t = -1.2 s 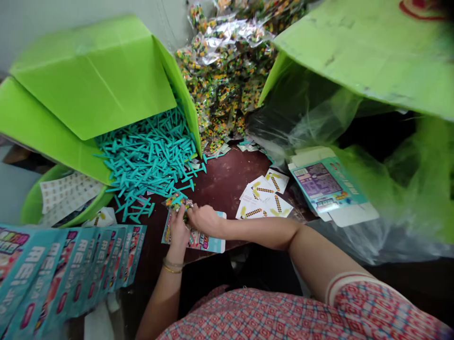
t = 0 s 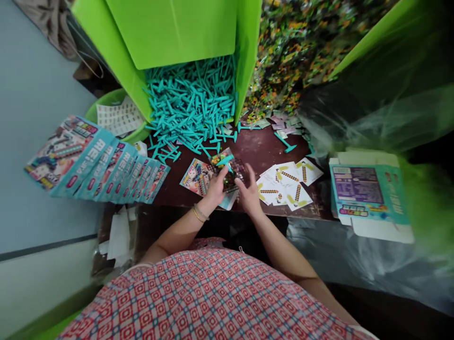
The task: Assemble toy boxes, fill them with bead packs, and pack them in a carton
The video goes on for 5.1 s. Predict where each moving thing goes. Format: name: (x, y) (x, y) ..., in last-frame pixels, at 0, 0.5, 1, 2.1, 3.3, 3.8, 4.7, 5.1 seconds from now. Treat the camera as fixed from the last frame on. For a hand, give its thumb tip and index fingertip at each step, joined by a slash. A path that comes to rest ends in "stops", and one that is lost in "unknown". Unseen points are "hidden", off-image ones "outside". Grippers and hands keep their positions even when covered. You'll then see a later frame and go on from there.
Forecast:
teal toy box: (206, 182) (211, 183) (199, 227) (201, 228) (200, 231) (69, 141) (63, 133) (66, 132)
colorful bead pack: (236, 165) (252, 170) hidden hidden hidden hidden hidden hidden
teal T-shaped tool: (238, 163) (258, 168) hidden hidden hidden hidden hidden hidden
black pegboard: (233, 177) (266, 181) hidden hidden hidden hidden hidden hidden
right hand: (234, 179)/(239, 164) (265, 186)/(269, 180) unknown

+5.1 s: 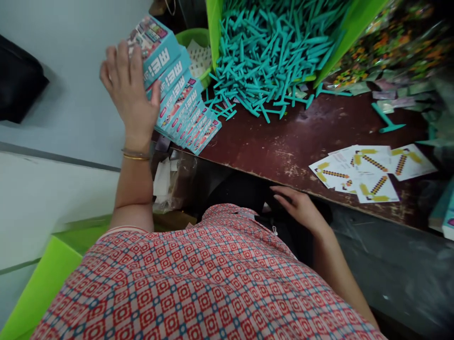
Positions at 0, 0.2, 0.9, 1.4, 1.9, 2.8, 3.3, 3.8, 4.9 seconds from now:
teal toy box: (150, 49) (139, 55) stops
teal toy box: (448, 210) (448, 210) outside (434, 123) (289, 138) (255, 173) (257, 175) (262, 139) (256, 130)
left hand: (161, 88)/(137, 50) (197, 119)/(196, 98) (279, 179)/(286, 175) (298, 172)/(302, 157) (269, 142)/(254, 118) (245, 152)/(250, 140) (242, 151)/(250, 155) unknown
right hand: (279, 196)/(273, 189) (367, 184)/(378, 176) outside (341, 188)/(338, 173) (284, 159)/(281, 153) (264, 155)/(259, 155) (264, 165)/(256, 159) (253, 169)/(256, 148) (351, 153)/(349, 162)

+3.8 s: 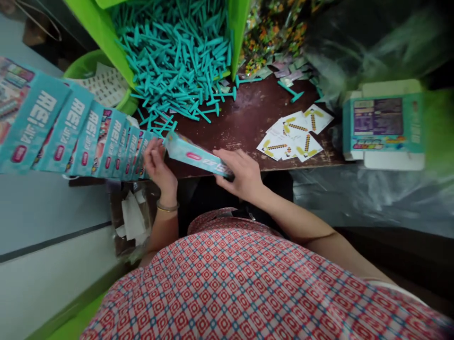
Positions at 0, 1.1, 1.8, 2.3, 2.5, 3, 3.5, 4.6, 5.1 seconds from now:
teal toy box: (199, 157) (192, 149) (206, 152) (206, 151) (196, 150) (191, 149) (191, 143) (194, 140) (194, 140)
pickaxe pattern card: hidden (282, 122) (276, 149) (210, 152) hidden hidden hidden hidden hidden
small clear packet: hidden hidden hidden hidden hidden (222, 92) (224, 80) hidden hidden
right hand: (210, 179)/(204, 159) (276, 134)/(279, 140) (280, 152)/(281, 153) (211, 155)/(215, 154) (201, 155)/(199, 155) (225, 92)/(221, 93) (223, 84)/(221, 89) (442, 69)/(436, 76) (333, 117)/(327, 115)

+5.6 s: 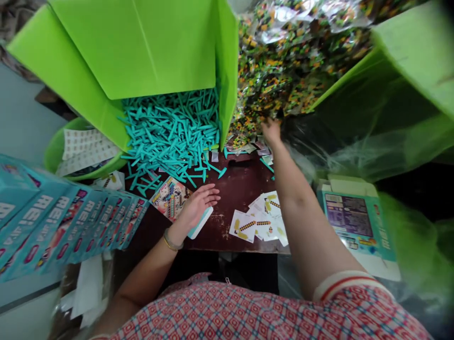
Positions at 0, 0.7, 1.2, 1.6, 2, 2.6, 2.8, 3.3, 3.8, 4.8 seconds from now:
teal toy box: (177, 205) (177, 205) (177, 205) (177, 205) (177, 205) (177, 205) (177, 205) (181, 205) (182, 267) (175, 271)
colorful bead pack: hidden (213, 200) (203, 203) (202, 201) (218, 214) (221, 203) (224, 195) (242, 204) (192, 238) hidden
black pegboard: (240, 167) (242, 182) (238, 198) (236, 196) (209, 200) (218, 198) (223, 196) (240, 204) (202, 249) hidden
teal T-shaped tool: hidden hidden hidden hidden hidden (220, 194) (222, 194) (245, 199) (199, 239) hidden
left hand: (210, 192)/(214, 186) (211, 188)/(212, 189) (206, 198)/(204, 194) (203, 197)/(201, 191) (218, 198)/(217, 195) (223, 191)/(222, 191) (225, 193)/(225, 192) (192, 239)/(200, 222) (180, 230)/(185, 229) (168, 226)/(168, 231)

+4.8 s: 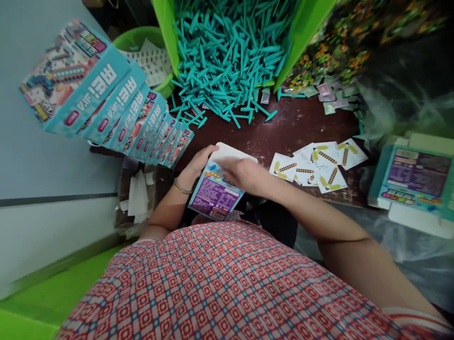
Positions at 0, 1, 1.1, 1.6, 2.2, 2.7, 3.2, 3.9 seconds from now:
teal toy box: (219, 187) (236, 148) (234, 149) (234, 150) (235, 154) (248, 148) (199, 75) (24, 75)
left hand: (218, 147)/(216, 152) (228, 141)/(234, 135) (227, 140)/(235, 135) (223, 153)/(232, 141) (227, 155)/(227, 147) (241, 161)/(234, 145) (161, 178)/(167, 176) (132, 164)/(128, 160)
right hand: (219, 170)/(211, 161) (247, 135)/(237, 132) (241, 145)/(229, 132) (243, 150)/(231, 138) (245, 152)/(233, 140) (234, 157)/(257, 123) (227, 32)/(215, 33) outside

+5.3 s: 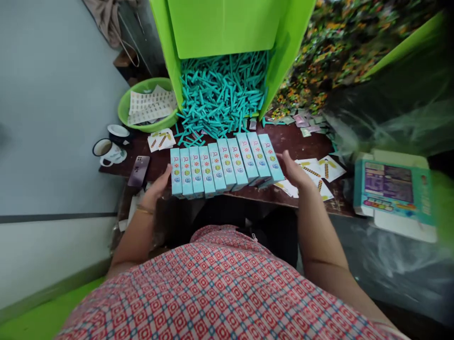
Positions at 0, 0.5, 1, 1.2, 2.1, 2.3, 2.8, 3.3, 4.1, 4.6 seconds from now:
teal toy box: (258, 156) (283, 134) (323, 125) (368, 103) hidden hidden hidden hidden (368, 117) (368, 117)
teal toy box: (271, 158) (291, 140) (334, 123) (381, 91) hidden hidden hidden hidden (382, 111) (382, 111)
stack of teal toy boxes: (223, 166) (226, 156) (268, 145) (297, 137) stops
white sticker sheet: (151, 104) (151, 104) (151, 104) (151, 104) (151, 104) (151, 104) (151, 104) (118, 101) (232, 197) (251, 201)
left hand: (174, 162)/(183, 170) (186, 188)/(180, 180) (244, 180)/(226, 158) (261, 177)/(245, 155) (164, 157)/(155, 153) (158, 143)/(152, 142) (133, 115)/(125, 117) (126, 111)/(122, 109) (211, 182)/(205, 172) (240, 197)/(238, 191)
right hand: (279, 150)/(263, 160) (271, 159)/(275, 140) (315, 141)/(312, 134) (337, 136)/(336, 137) (264, 194)/(262, 191) (264, 194)/(263, 191) (262, 193)/(263, 192) (259, 192)/(261, 191) (255, 191)/(257, 179) (270, 201)/(269, 200)

